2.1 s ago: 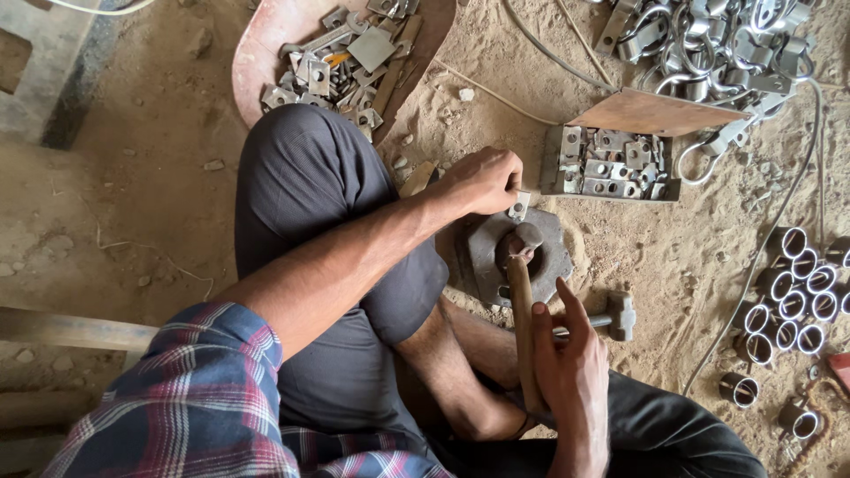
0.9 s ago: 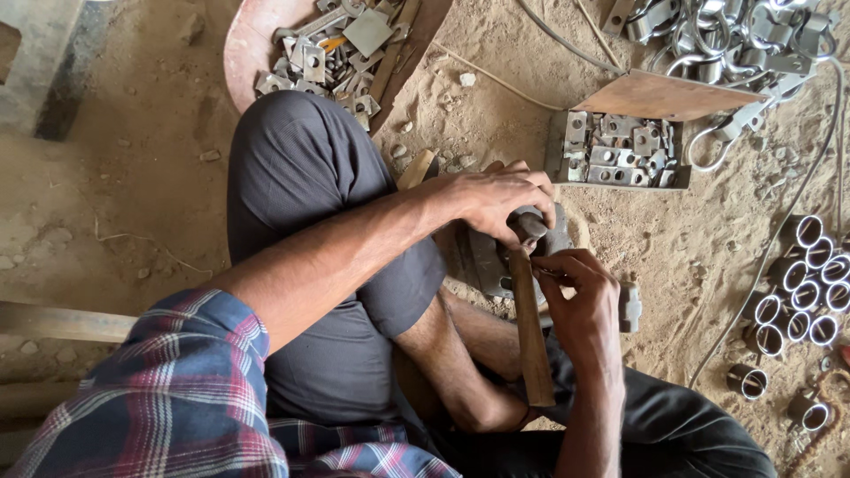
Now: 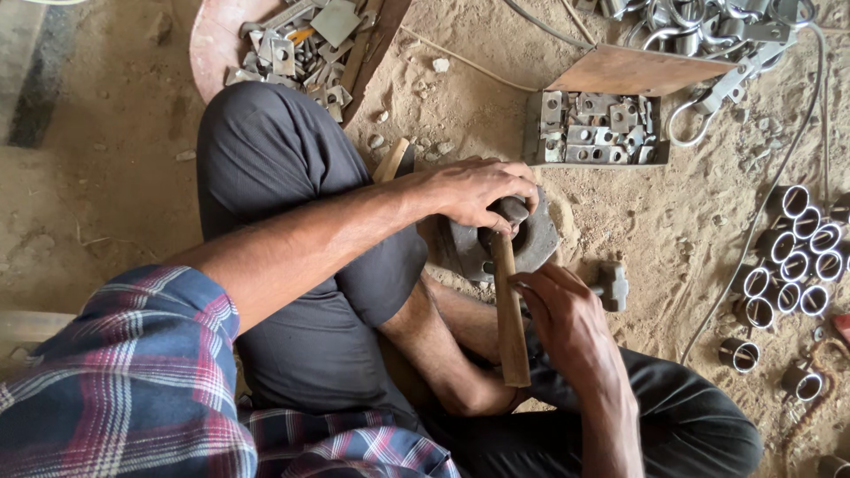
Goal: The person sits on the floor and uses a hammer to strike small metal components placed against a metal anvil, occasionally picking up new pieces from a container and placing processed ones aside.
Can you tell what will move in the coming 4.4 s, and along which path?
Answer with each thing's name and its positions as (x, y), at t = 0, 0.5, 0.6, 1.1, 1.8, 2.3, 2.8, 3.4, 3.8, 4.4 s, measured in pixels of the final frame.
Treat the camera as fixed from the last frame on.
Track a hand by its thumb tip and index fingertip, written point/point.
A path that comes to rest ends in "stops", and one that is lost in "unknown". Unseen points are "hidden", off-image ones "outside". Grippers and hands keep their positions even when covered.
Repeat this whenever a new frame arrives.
small flat metal plate: (519, 283) (537, 287) (537, 282) (523, 275) (528, 265) (522, 258) (541, 265) (517, 271) (539, 287) (522, 257)
right hand: (522, 291)/(514, 278) (535, 292)/(536, 277) (535, 290)/(533, 277) (521, 281)/(523, 278) (529, 267)/(528, 258) (523, 264)/(521, 252) (534, 267)/(536, 259) (517, 276)/(513, 263) (534, 289)/(540, 272) (521, 261)/(517, 251)

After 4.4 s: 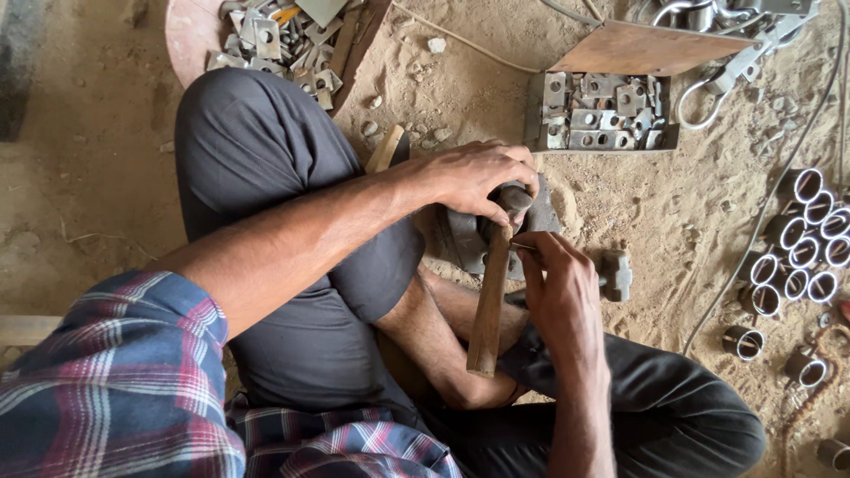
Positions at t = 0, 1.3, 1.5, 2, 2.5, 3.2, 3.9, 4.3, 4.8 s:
small flat metal plate: (523, 247) (524, 246) (515, 244) (513, 249) (515, 263) (510, 274) (515, 264) (512, 261) (514, 246)
right hand: (522, 251)/(518, 241) (525, 249)/(521, 242) (520, 246)/(517, 244) (519, 254)/(514, 248) (518, 267)/(513, 268) (518, 278)/(513, 269) (517, 268)/(515, 264) (516, 265)/(513, 260) (522, 250)/(517, 248)

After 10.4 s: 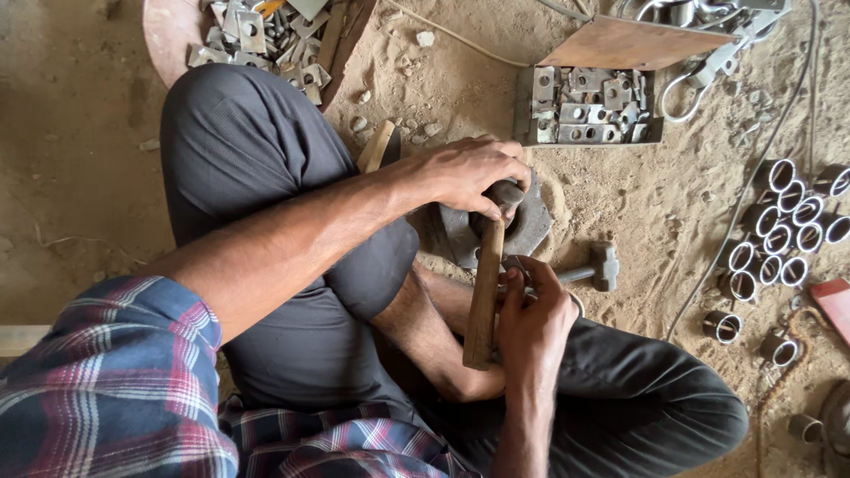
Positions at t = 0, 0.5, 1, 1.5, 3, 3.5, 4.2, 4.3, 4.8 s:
small flat metal plate: (515, 266) (509, 261) (513, 259) (506, 253) (511, 263) (506, 254) (507, 250) stops
right hand: (517, 266)/(513, 259) (513, 262)/(506, 256) (514, 261)/(509, 258) (509, 257)/(505, 247) (513, 266)/(513, 259) (506, 262)/(508, 250) (509, 255)/(503, 250) stops

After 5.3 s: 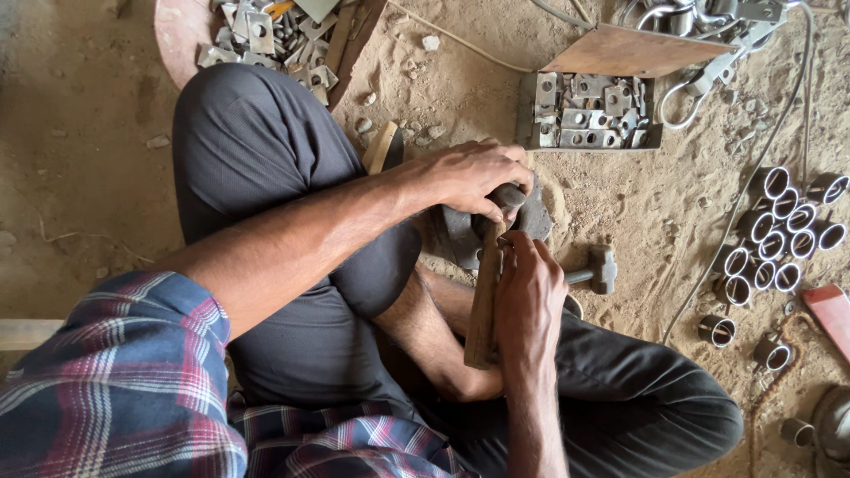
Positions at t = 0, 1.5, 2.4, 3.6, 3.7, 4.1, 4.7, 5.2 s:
small flat metal plate: (506, 243) (527, 276) (509, 229) (510, 249) (513, 230) (512, 241) hidden hidden
right hand: (510, 246)/(508, 237) (524, 276)/(525, 261) (506, 236)/(508, 227) (512, 250)/(507, 243) (513, 234)/(509, 227) (509, 244)/(505, 234) (503, 252)/(499, 238) (497, 273)/(488, 256)

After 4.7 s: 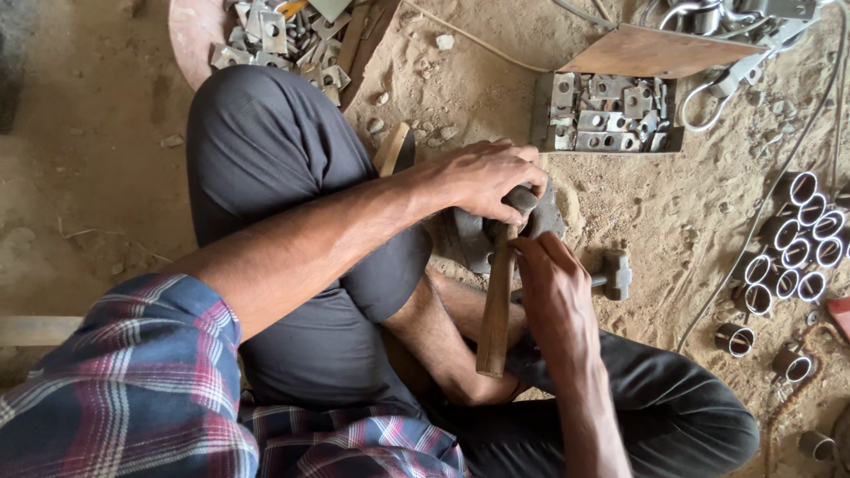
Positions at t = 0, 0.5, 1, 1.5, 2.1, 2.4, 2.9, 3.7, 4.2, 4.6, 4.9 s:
small flat metal plate: hidden hidden (516, 277) (518, 276) (556, 217) (554, 200) (547, 199) (593, 240) (556, 243) (550, 234) (545, 194)
left hand: (513, 227)/(526, 198) (515, 227)/(528, 196) (511, 226)/(525, 196) (512, 227)/(526, 197) (511, 233)/(520, 185) (515, 234)/(520, 186) (521, 236)/(509, 185) (518, 230)/(523, 178) (516, 220)/(519, 180) (521, 222)/(524, 176) (527, 166)/(537, 166)
right hand: (516, 259)/(512, 244) (510, 281)/(502, 263) (519, 277)/(515, 263) (523, 277)/(518, 265) (554, 224)/(557, 218) (552, 206)/(555, 204) (548, 204)/(551, 199) (588, 247)/(596, 229) (562, 254)/(576, 236) (563, 239)/(571, 232) (555, 208)/(560, 203)

